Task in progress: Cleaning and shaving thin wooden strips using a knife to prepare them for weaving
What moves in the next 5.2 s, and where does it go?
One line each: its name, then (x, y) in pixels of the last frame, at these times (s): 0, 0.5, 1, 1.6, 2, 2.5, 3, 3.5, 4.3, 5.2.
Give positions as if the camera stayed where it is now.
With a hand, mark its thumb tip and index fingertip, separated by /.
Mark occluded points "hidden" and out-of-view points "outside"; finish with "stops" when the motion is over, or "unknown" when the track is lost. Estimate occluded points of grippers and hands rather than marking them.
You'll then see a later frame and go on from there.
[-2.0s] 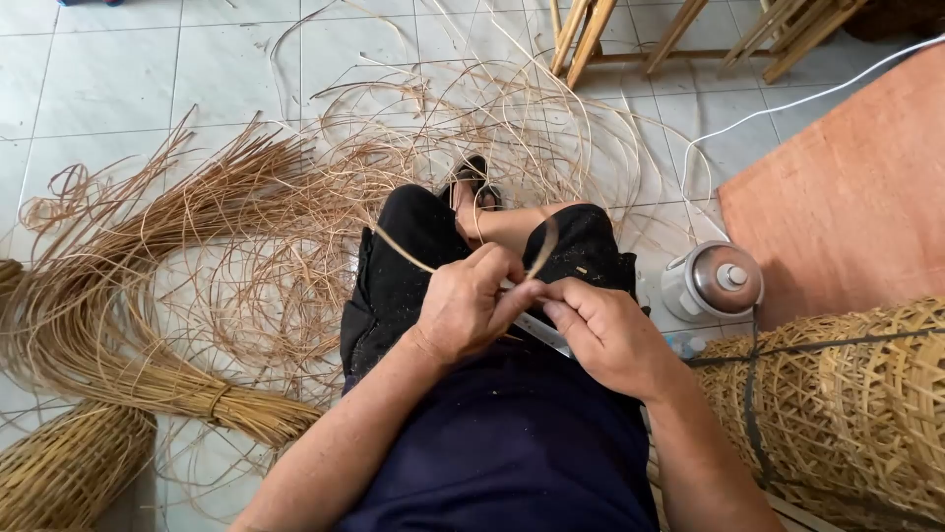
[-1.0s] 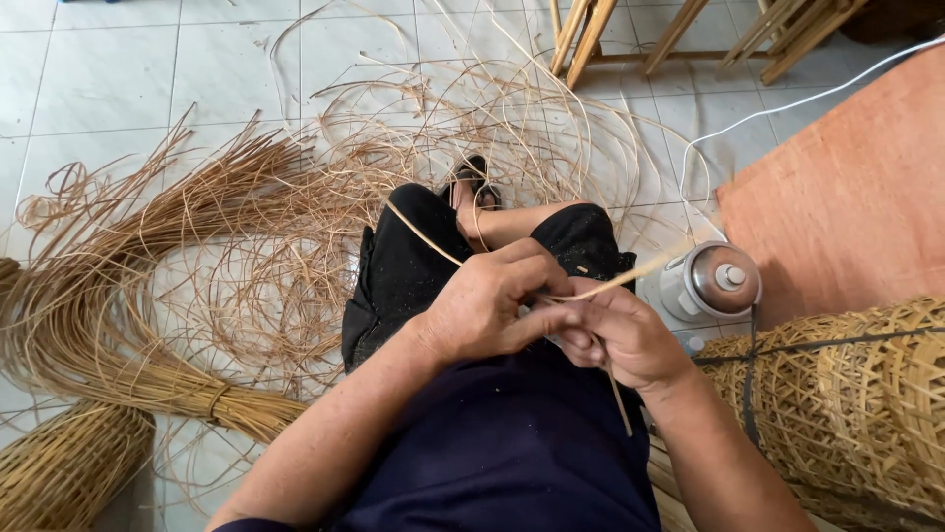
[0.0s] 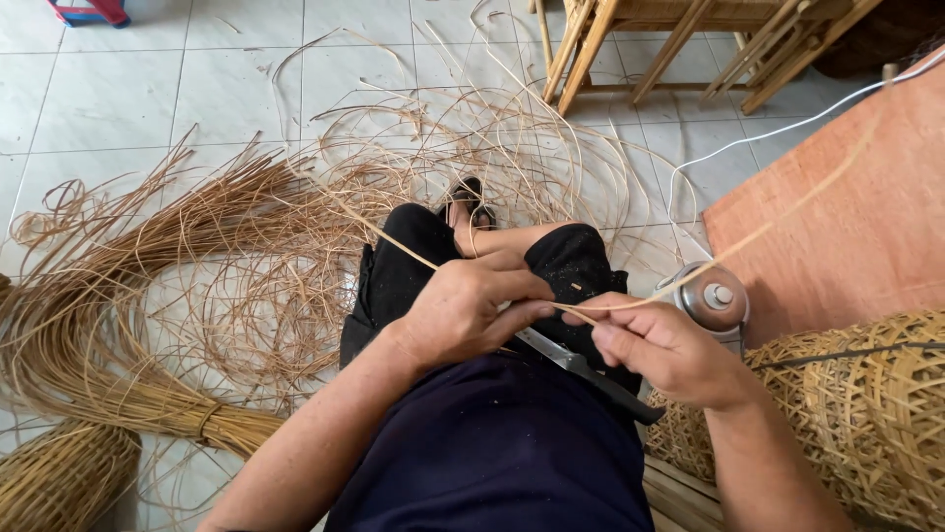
thin rattan strip: (561, 306) (604, 284) (557, 296) (561, 308) (544, 306) (570, 329) (612, 286) (579, 299) (631, 268) (573, 283)
left hand: (548, 307)/(551, 298) (605, 289)/(600, 281) (547, 254)/(554, 266) (549, 296)/(535, 294) (538, 259)/(533, 275) (600, 271)/(585, 273) (626, 300)/(616, 290) (583, 306)/(569, 275) (643, 303)/(641, 261) (551, 232)/(551, 261)
right hand: (599, 324)/(564, 321) (618, 305)/(585, 298) (584, 322)/(547, 318) (612, 332)/(579, 324) (578, 324)/(562, 326) (566, 335)/(555, 334) (616, 315)/(592, 316) (616, 321)/(576, 319) (656, 288)/(621, 281) (651, 312)/(609, 304)

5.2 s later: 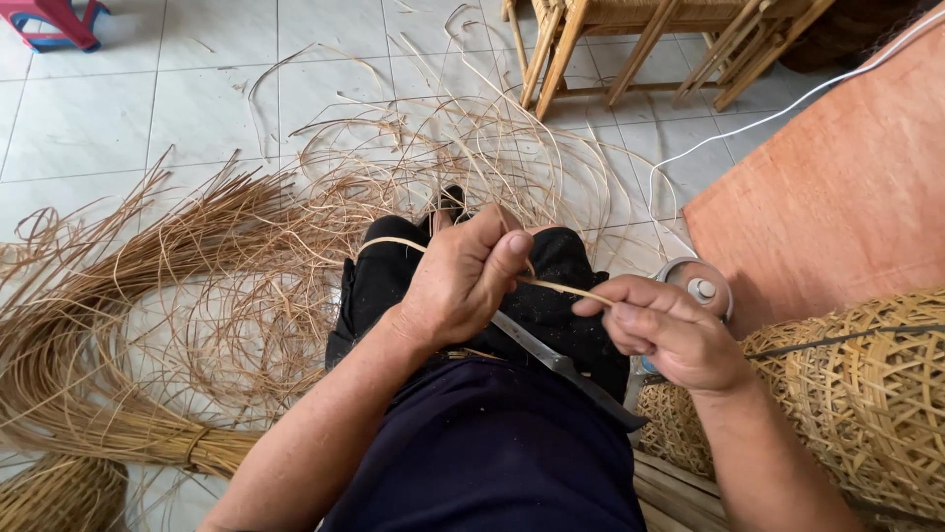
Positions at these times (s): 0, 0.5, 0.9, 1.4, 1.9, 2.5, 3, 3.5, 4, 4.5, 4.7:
thin rattan strip: (546, 285) (561, 321) (548, 335) (536, 302) (522, 305) (528, 302) (485, 277) (495, 259) (517, 278) (507, 272) (499, 277)
black-handled knife: (564, 366) (564, 366) (564, 366) (564, 366) (564, 366) (564, 366) (559, 361) (554, 327) (529, 306) (526, 313) (524, 324)
left hand: (520, 236)/(523, 264) (569, 280)/(549, 291) (531, 322)/(532, 322) (478, 291)/(481, 278) (427, 313)/(431, 310) (504, 315)/(507, 311) (461, 291)/(474, 285) (481, 270)/(488, 274) (503, 291)/(508, 292) (492, 290)/(498, 291) (481, 291)/(489, 294)
right hand: (624, 309)/(584, 303) (582, 338)/(556, 321) (585, 347)/(553, 357) (630, 329)/(598, 328) (639, 312)/(619, 304) (564, 335)/(558, 298) (594, 410)/(586, 375) (580, 378)/(565, 351) (551, 359)/(539, 345) (551, 363)/(539, 343) (548, 374)/(536, 356)

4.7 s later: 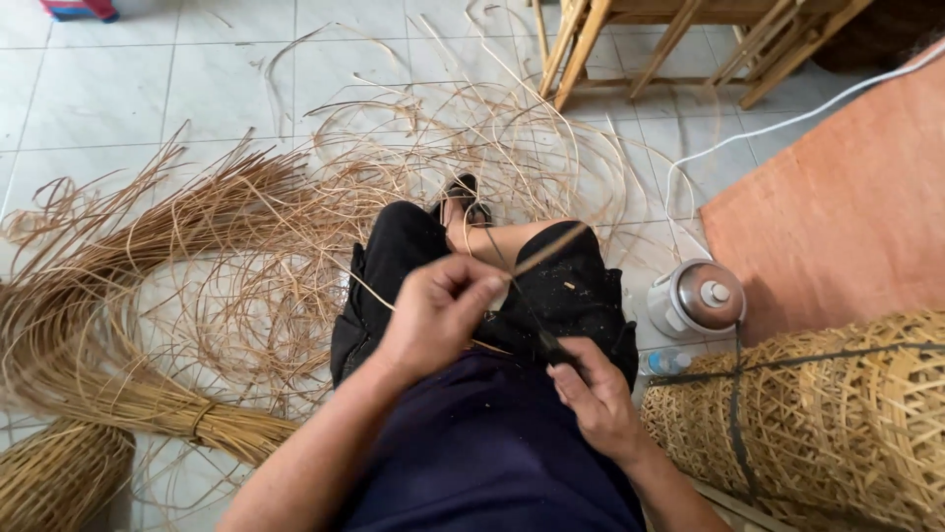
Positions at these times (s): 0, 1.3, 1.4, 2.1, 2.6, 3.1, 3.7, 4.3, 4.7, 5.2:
thin rattan strip: (514, 273) (525, 329) (524, 334) (503, 347) (482, 339) (448, 328) (437, 299) (418, 297) (419, 322) (470, 324)
black-handled knife: (536, 322) (557, 367) (557, 367) (557, 367) (557, 367) (557, 367) (557, 367) (557, 367) hidden hidden
left hand: (494, 287)/(502, 290) (508, 338)/(525, 335) (510, 341)/(526, 337) (493, 357)/(507, 355) (462, 353)/(477, 350) (395, 346)/(408, 345) (345, 334)/(357, 331) (341, 346)/(353, 346) (349, 348)/(359, 344) (444, 340)/(460, 331)
right hand: (557, 373)/(546, 354) (539, 313)/(531, 296) (534, 331)/(529, 306) (510, 340)/(513, 347) (516, 313)/(518, 333) (528, 271)/(524, 289) (579, 227)/(570, 241) (491, 279)/(485, 246) (477, 302)/(481, 309) (497, 310)/(495, 322)

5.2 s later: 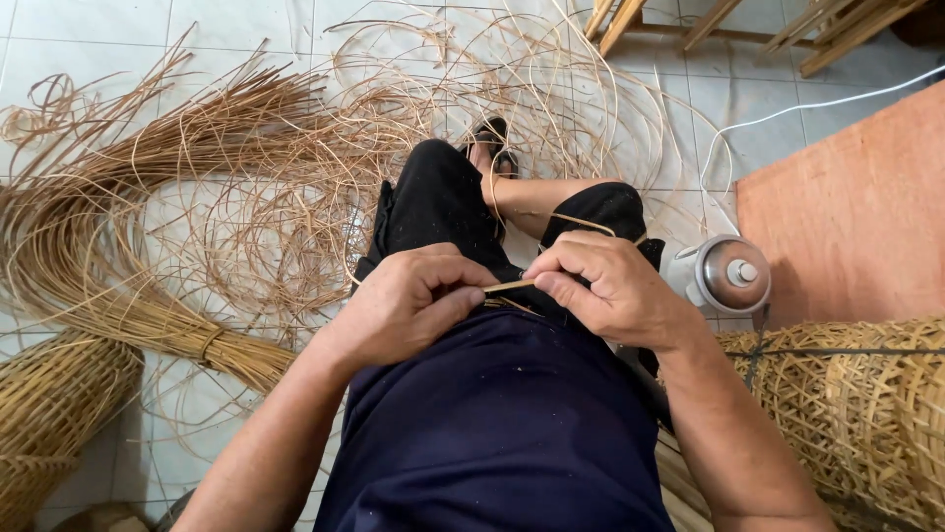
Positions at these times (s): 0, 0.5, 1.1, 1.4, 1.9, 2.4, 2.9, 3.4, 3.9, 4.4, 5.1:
thin rattan strip: (506, 285) (514, 288) (514, 242) (526, 245) (546, 278) (503, 238) (524, 262) (532, 275) (534, 285) (525, 292) (521, 286)
black-handled knife: hidden hidden (610, 340) (599, 325) (546, 280) (560, 315) (584, 336) stops
left hand: (479, 299)/(494, 291) (496, 296)/(509, 293) (504, 254)/(514, 251) (514, 258)/(525, 253) (530, 293)/(533, 293) (486, 256)/(491, 253) (504, 280)/(515, 271) (514, 292)/(527, 289) (515, 299)/(531, 297) (511, 308)/(517, 300) (505, 302)/(513, 296)
right hand: (538, 274)/(533, 286) (527, 283)/(526, 251) (624, 386)/(629, 351) (596, 350)/(584, 308) (563, 321)/(550, 289) (569, 348)/(561, 317) (571, 302)/(572, 268) (548, 262)/(550, 252) (548, 285)/(538, 268) (539, 294)/(547, 289) (540, 281)/(554, 302)

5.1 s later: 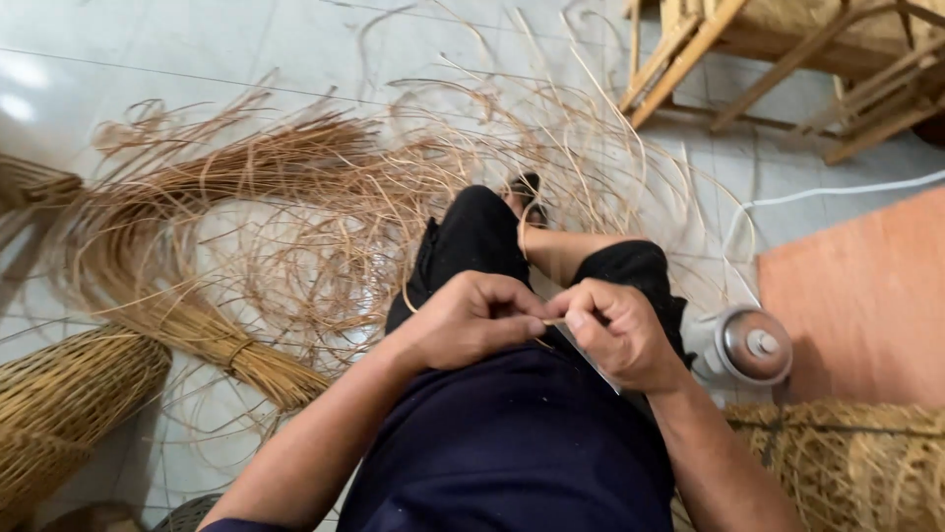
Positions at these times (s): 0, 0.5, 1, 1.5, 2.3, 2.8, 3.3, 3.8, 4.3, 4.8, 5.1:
thin rattan strip: (552, 321) (513, 315) (544, 310) (544, 300) (573, 294) (570, 303) (554, 290) (562, 298) (592, 286) (609, 291) (618, 299)
left hand: (536, 334)/(543, 329) (500, 331)/(506, 328) (533, 317)/(548, 317) (490, 283)/(495, 280) (555, 280)/(558, 270) (559, 310)/(569, 287) (564, 313)/(565, 303) (526, 265)/(541, 275) (582, 283)/(585, 279) (599, 288)/(609, 283) (625, 304)/(629, 285)
right hand: (570, 318)/(583, 339) (674, 254)/(675, 275) (551, 314)/(543, 316) (617, 326)/(601, 341) (598, 319)/(570, 319) (584, 318)/(557, 318) (570, 327)/(543, 328) (601, 330)/(561, 320) (621, 304)/(586, 295) (619, 297)/(598, 295) (619, 294)/(592, 290)

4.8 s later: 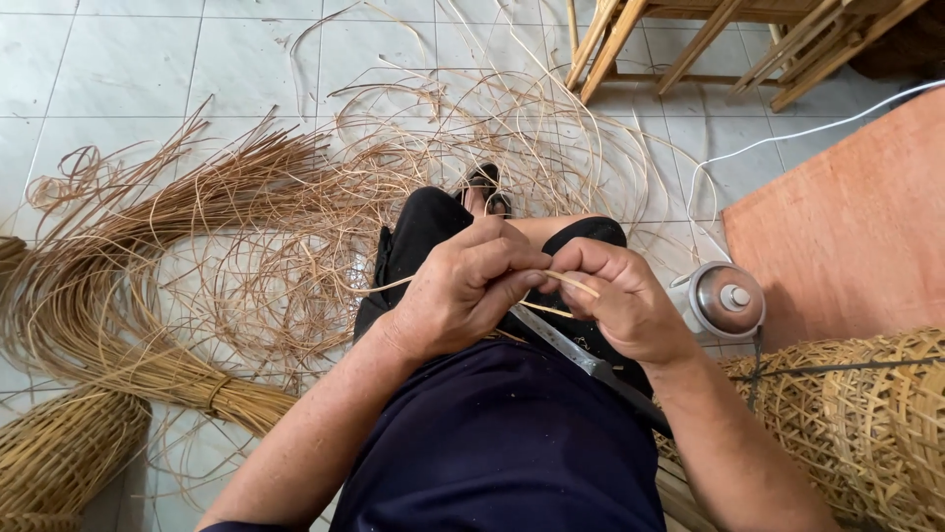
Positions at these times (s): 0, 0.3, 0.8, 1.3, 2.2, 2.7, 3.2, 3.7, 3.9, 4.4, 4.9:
thin rattan strip: (552, 275) (561, 282) (560, 283) (537, 275) (528, 274) (523, 284) (518, 266) (541, 256) (551, 260) (545, 261) (513, 259)
left hand: (538, 274)/(547, 268) (563, 287)/(564, 268) (554, 280)/(558, 270) (529, 259)/(531, 268) (536, 269)/(517, 269) (496, 268)/(492, 287) (439, 243)/(461, 273) (528, 232)/(516, 255) (568, 259)/(535, 265) (531, 240)/(519, 277) (431, 212)/(459, 253)
right hand: (566, 279)/(545, 280) (566, 276)/(540, 276) (562, 291)/(536, 286) (558, 289)/(522, 282) (561, 288)/(524, 284) (562, 294)/(527, 292) (611, 269)/(573, 264) (549, 273)/(544, 272) (566, 269)/(562, 269) (554, 273)/(553, 276) (608, 266)/(598, 273)

